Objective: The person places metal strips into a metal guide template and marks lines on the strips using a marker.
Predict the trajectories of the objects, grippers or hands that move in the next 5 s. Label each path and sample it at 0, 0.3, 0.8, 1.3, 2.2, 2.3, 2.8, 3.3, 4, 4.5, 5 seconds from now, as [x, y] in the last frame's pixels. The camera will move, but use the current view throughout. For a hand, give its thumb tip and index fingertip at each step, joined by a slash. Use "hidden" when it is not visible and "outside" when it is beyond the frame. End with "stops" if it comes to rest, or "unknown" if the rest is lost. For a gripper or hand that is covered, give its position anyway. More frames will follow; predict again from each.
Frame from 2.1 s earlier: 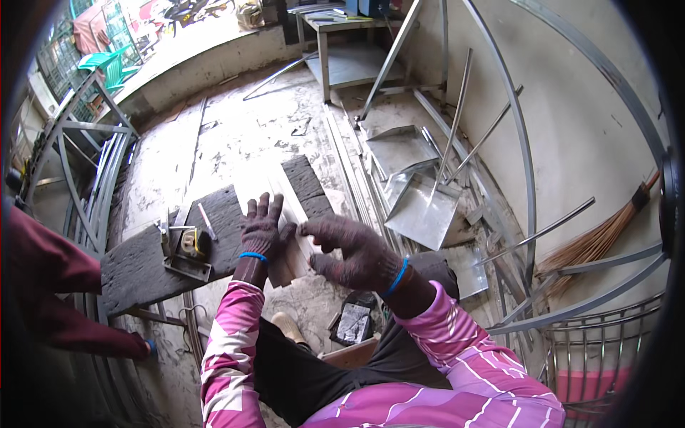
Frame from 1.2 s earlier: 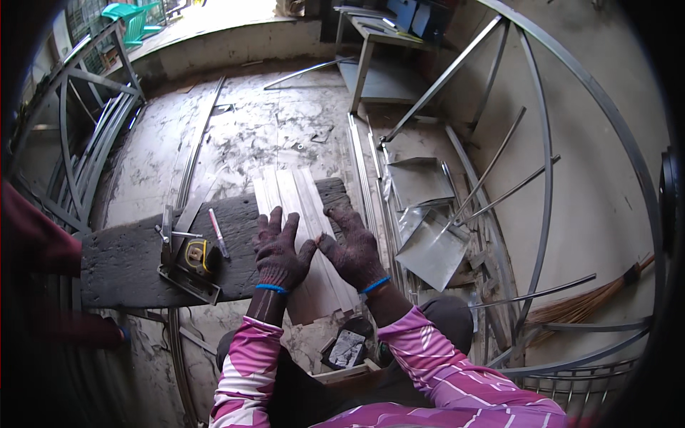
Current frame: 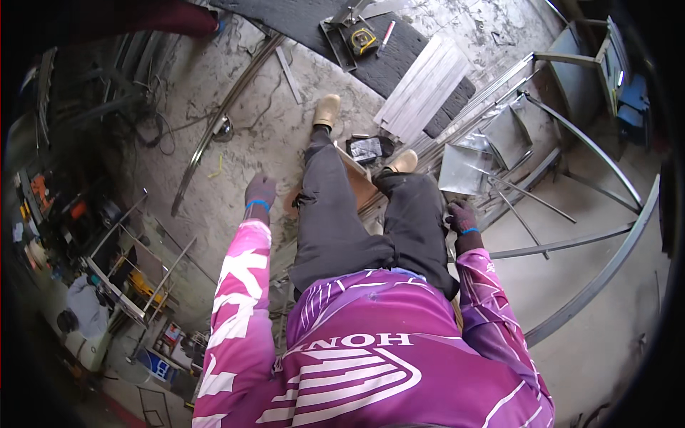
left hand: [273, 179]/[269, 181] [308, 258]/[303, 258] [247, 84]/[250, 80] [312, 106]/[307, 102] [324, 177]/[313, 170] [320, 193]/[311, 188] [343, 178]/[334, 172] [374, 152]/[363, 144] [370, 182]/[361, 173] [333, 166]/[329, 160] [377, 159]/[374, 162]
right hand: [449, 205]/[450, 203] [484, 159]/[486, 152] [445, 169]/[451, 159] [425, 226]/[426, 224] [501, 195]/[499, 193] [513, 181]/[511, 178] [497, 186]/[497, 185] [436, 247]/[436, 240] [444, 241]/[443, 233] [487, 193]/[489, 188] [526, 116]/[522, 114]

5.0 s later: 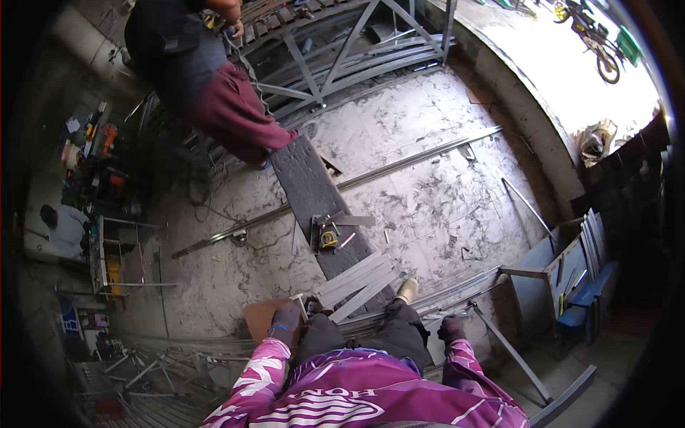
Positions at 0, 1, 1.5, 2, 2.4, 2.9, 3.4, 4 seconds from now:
left hand: [300, 310]/[299, 311] [320, 348]/[322, 351] [334, 383]/[337, 383] [341, 374]/[345, 375] [375, 369]/[371, 371] [458, 346]/[457, 347] [434, 331]/[439, 332] [373, 352]/[372, 352]
right hand: [441, 322]/[440, 320] [399, 282]/[400, 278] [359, 285]/[362, 281] [356, 292]/[357, 288] [372, 252]/[367, 247] [358, 239]/[349, 236] [362, 249]/[362, 245] [418, 214]/[422, 216]

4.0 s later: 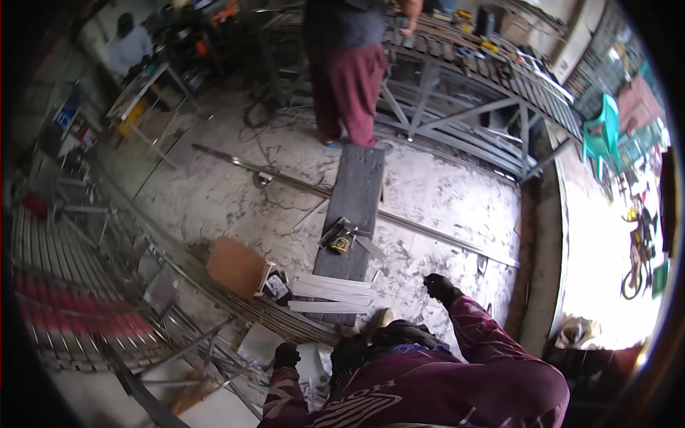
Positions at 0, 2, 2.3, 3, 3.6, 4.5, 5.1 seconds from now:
white marker pen: hidden hidden hidden [555, 132] [536, 98] [511, 65] hidden
left hand: [300, 355]/[298, 353] [475, 198]/[465, 193] [460, 223]/[456, 220] [521, 155]/[515, 157] [512, 104]/[509, 108] [451, 9]/[452, 12] [382, 1]/[375, 2]
right hand: [423, 281]/[423, 285] [547, 253]/[543, 266] [540, 232]/[540, 244] [546, 141]/[546, 142] [529, 106]/[528, 105] [505, 80]/[504, 81] [494, 94]/[497, 100]

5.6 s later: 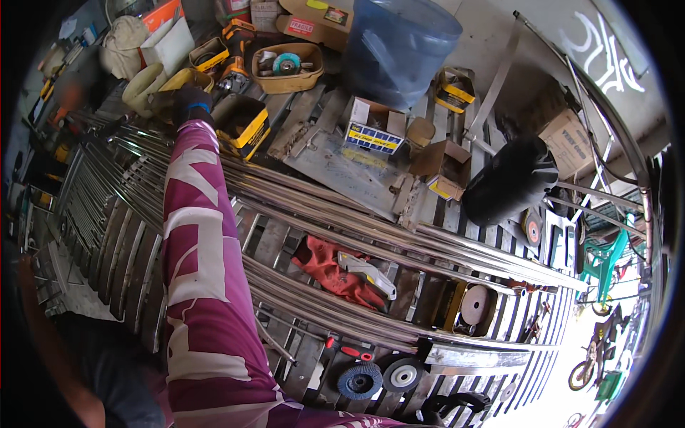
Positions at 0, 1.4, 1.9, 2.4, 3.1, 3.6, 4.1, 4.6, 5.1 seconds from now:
metal guide template: [171, 98] outside outside hidden hidden hidden hidden hidden hidden
left hand: [204, 91]/[195, 94] outside outside unknown
right hand: [401, 395]/[403, 400] outside outside unknown

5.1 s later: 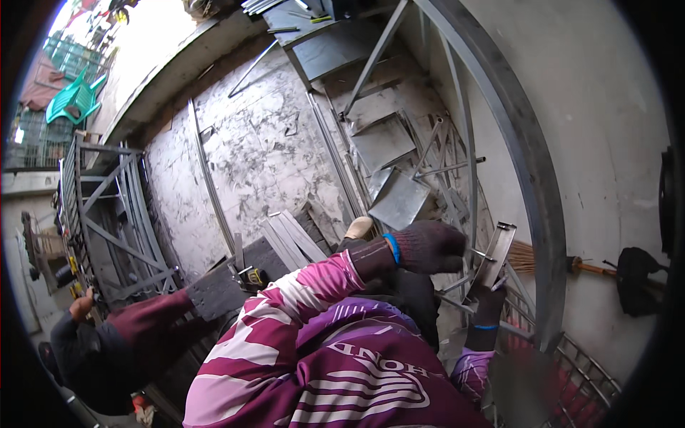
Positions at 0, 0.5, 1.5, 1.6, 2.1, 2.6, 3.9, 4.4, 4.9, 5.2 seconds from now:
metal guide template: [493, 258] [458, 253] [357, 255] [348, 244] [351, 236] [349, 279] [270, 283] [274, 285] [293, 289] [287, 290]
white marker pen: [499, 284] [477, 267] [373, 258] [363, 247] [367, 239] [364, 278] [337, 240] [347, 268] [357, 296] [359, 298]
flat metal strip: [306, 238] [306, 238] [306, 238] [306, 238] [306, 238] [306, 238] [306, 238] [313, 238] [311, 276] [312, 280]
left hand: [456, 266]/[453, 254] [386, 325]/[383, 320] [350, 329]/[350, 330] [335, 303]/[335, 302] [325, 267]/[329, 262] [335, 293]/[335, 279] [253, 288]/[259, 276] [256, 291]/[263, 278] [275, 292]/[290, 275] [268, 295]/[283, 278]
right hand: [478, 284]/[483, 271] [460, 286]/[461, 287] [366, 283]/[367, 277] [360, 276]/[357, 271] [356, 259]/[356, 256] [358, 290]/[355, 285] [338, 252]/[345, 248] [337, 257]/[340, 258] [348, 301]/[349, 302] [352, 304]/[353, 303]

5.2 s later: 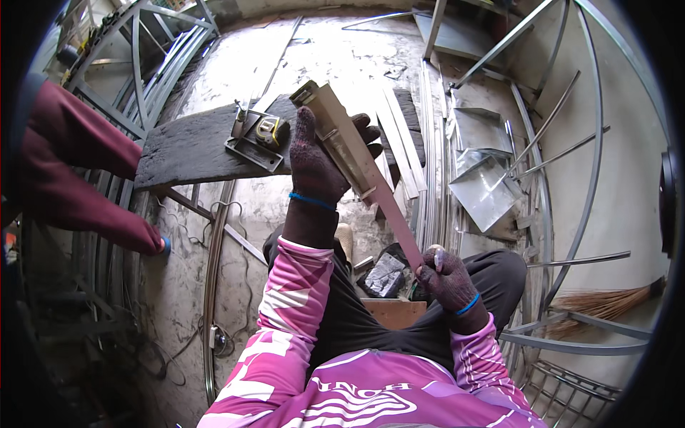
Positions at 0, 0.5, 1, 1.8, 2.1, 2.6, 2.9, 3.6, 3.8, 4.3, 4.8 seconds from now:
metal guide template: [336, 139] [335, 136] [343, 135] [364, 154] [367, 165] [386, 169] [388, 173] [405, 174] [438, 191] [451, 197] [453, 200]
white marker pen: [439, 259] [446, 257] [443, 260] [430, 229] [432, 160] [416, 182] [442, 183] [491, 185] [505, 217] stops
flat metal strip: [376, 178] [370, 182] [378, 192] [386, 220] [374, 235] [391, 243] [400, 249] [408, 253] [426, 262] [442, 267] [446, 271]
left hand: [298, 111]/[348, 110] [290, 111]/[338, 105] [291, 117]/[364, 103] [346, 126]/[369, 139] [359, 136]/[388, 157] [402, 168]/[411, 172] [404, 172]/[405, 167] [413, 159]/[425, 161] [447, 177]/[458, 181] [455, 179]/[471, 184] [457, 187]/[471, 190]
right hand: [418, 269]/[419, 269] [420, 262]/[418, 264] [415, 266]/[414, 266] [410, 248]/[402, 223] [436, 189]/[427, 171] [423, 191]/[418, 182] [416, 191]/[419, 182] [519, 166]/[494, 163] [539, 206]/[515, 195] [534, 213]/[512, 206] [534, 214]/[514, 210]

